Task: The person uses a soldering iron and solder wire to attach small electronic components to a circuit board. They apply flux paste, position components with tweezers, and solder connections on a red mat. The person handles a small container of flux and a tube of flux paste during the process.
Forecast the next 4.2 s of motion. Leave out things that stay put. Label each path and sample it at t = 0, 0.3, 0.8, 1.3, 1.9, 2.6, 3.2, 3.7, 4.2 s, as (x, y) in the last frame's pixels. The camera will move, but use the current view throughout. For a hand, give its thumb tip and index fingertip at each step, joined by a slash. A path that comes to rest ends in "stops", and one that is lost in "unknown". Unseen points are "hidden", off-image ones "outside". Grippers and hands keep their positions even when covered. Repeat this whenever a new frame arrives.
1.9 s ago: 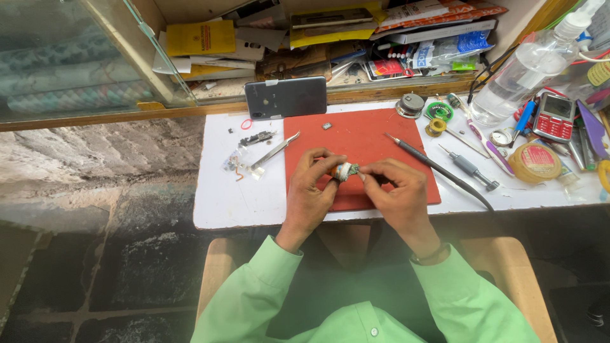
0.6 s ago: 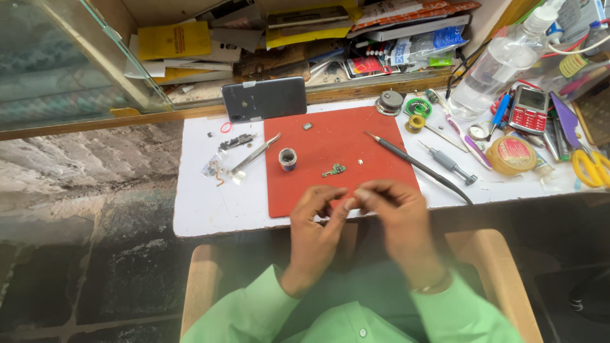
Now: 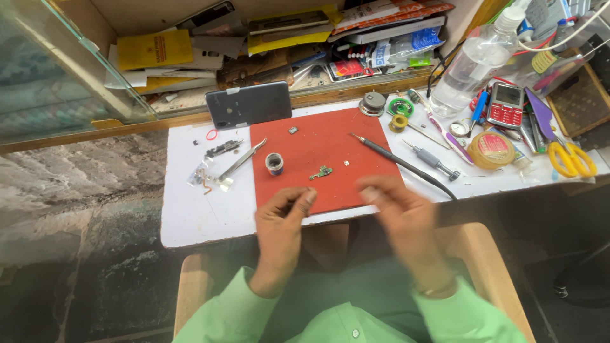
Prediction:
flux paste tube: hidden hidden (527, 146) (344, 230) (340, 238) (401, 121) (388, 120) (367, 125) (352, 189)
left hand: (311, 194)/(312, 192) (270, 174)/(273, 170) (275, 172)/(275, 170) (310, 226)/(303, 223) (317, 224)/(313, 221) (286, 183)/(286, 189) (284, 182)/(285, 187) (283, 181)/(283, 187) (279, 176)/(284, 184)
right hand: (369, 197)/(364, 190) (524, 145)/(535, 138) (532, 156)/(547, 149) (377, 223)/(366, 216) (375, 229)/(359, 225) (418, 118)/(422, 114) (409, 112)/(413, 111) (389, 116)/(387, 113) (402, 199)/(407, 185)

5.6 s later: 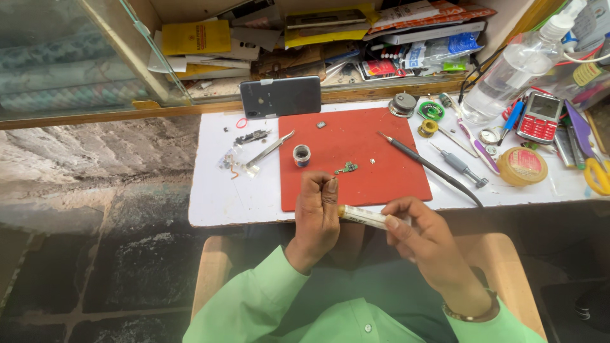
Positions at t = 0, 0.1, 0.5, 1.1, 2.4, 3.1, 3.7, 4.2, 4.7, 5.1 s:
flux paste tube: (367, 217) (368, 219) (568, 132) (550, 136) stops
thin metal applicator blade: hidden hidden hidden (353, 180) hidden hidden hidden hidden (391, 168) (378, 168)
left hand: (333, 182)/(332, 184) (336, 183)/(333, 184) (324, 172)/(327, 179) (352, 186)/(357, 187) (344, 175)/(338, 166) (343, 173)/(339, 168) (345, 173)/(340, 168) (341, 172)/(337, 169) (338, 167)/(338, 161) (343, 164)/(349, 162)
right hand: (391, 222)/(386, 216) (394, 220)/(385, 217) (572, 150)/(584, 139) (525, 139)/(527, 139) (405, 130)/(408, 128) (401, 132)/(403, 129) (402, 128)/(403, 125) (402, 131)/(403, 126) (400, 175)/(397, 170) (385, 175)/(385, 168)

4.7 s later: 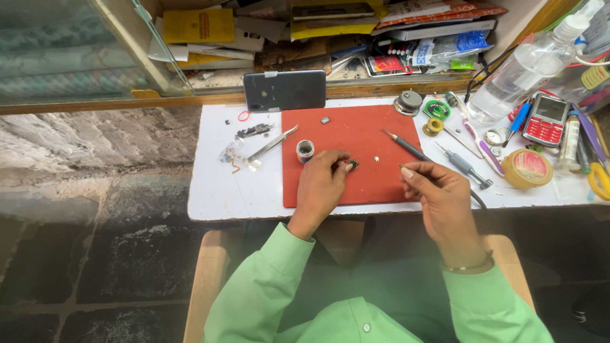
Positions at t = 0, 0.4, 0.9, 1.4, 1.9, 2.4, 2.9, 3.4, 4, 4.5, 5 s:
small green circuit board: (352, 164) (356, 162) (356, 160) (355, 159) (364, 170) (362, 166) (360, 173) stops
thin metal applicator blade: (401, 167) (388, 166) (379, 164) (380, 164) (375, 164) (371, 164) stops
left hand: (346, 163)/(347, 157) (352, 161)/(358, 158) (350, 161)/(356, 156) (343, 166)/(354, 153) (355, 173)/(363, 154) (357, 162)/(352, 144) (357, 163)/(364, 151) stops
right hand: (410, 174)/(407, 168) (394, 173)/(395, 166) (384, 169)/(384, 164) (385, 170)/(386, 164) (376, 168)/(375, 163) stops

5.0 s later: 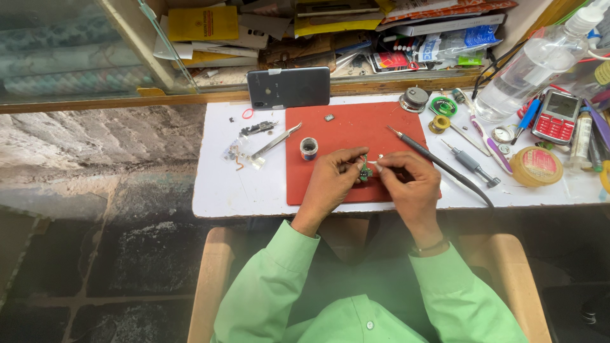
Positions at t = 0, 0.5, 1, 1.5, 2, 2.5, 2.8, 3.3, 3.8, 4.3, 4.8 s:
small green circuit board: (364, 171) (362, 167) (360, 166) (358, 162) (356, 163) (355, 162) (356, 162) (357, 160) stops
black soldering iron: (424, 152) (424, 152) (424, 152) (424, 152) (424, 152) (424, 152) (423, 152) (444, 161) (441, 182) (408, 191) (414, 180)
thin metal applicator blade: (371, 163) (426, 131) hidden hidden hidden hidden hidden hidden hidden hidden hidden
left hand: (361, 162)/(368, 150) (358, 162)/(362, 146) (353, 162)/(360, 144) stops
right hand: (381, 166)/(381, 160) (428, 132)/(431, 127) (441, 171)/(434, 175) (466, 184)/(442, 181) (475, 170)/(444, 166) (459, 168)/(445, 169) (421, 160)/(430, 149) (450, 171)/(439, 150) (463, 191)/(451, 171) (398, 188)/(403, 175) (416, 178)/(416, 170)

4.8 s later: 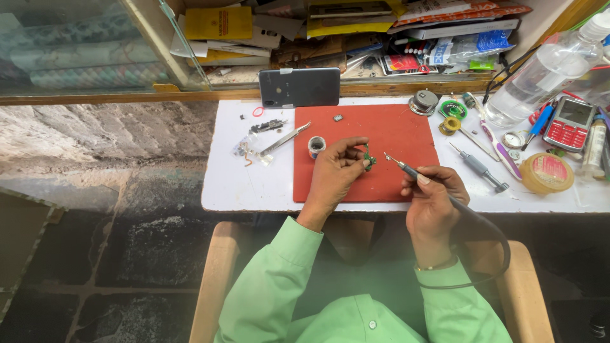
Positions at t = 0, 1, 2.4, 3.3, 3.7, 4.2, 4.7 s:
black soldering iron: (422, 180) (406, 187) stops
right hand: (425, 179)/(424, 172) (391, 179)/(396, 171) stops

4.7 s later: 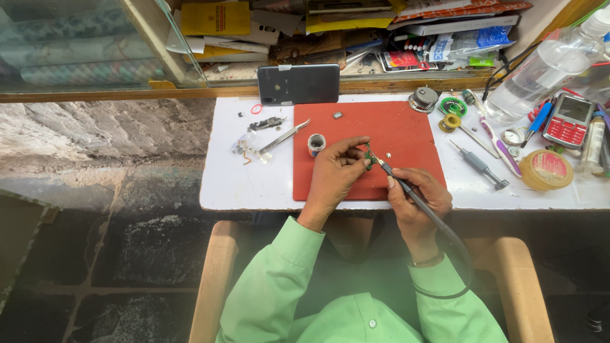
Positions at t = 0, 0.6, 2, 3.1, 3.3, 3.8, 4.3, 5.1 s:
small green circuit board: (369, 157) (369, 157) (365, 166) stops
black soldering iron: (406, 188) (406, 188) (412, 199) (397, 205) stops
left hand: (368, 161)/(370, 139) (368, 162)/(370, 140) (355, 160)/(360, 159) stops
right hand: (391, 179)/(397, 172) (390, 179)/(395, 171) (403, 198)/(406, 186) (386, 200)/(388, 189) stops

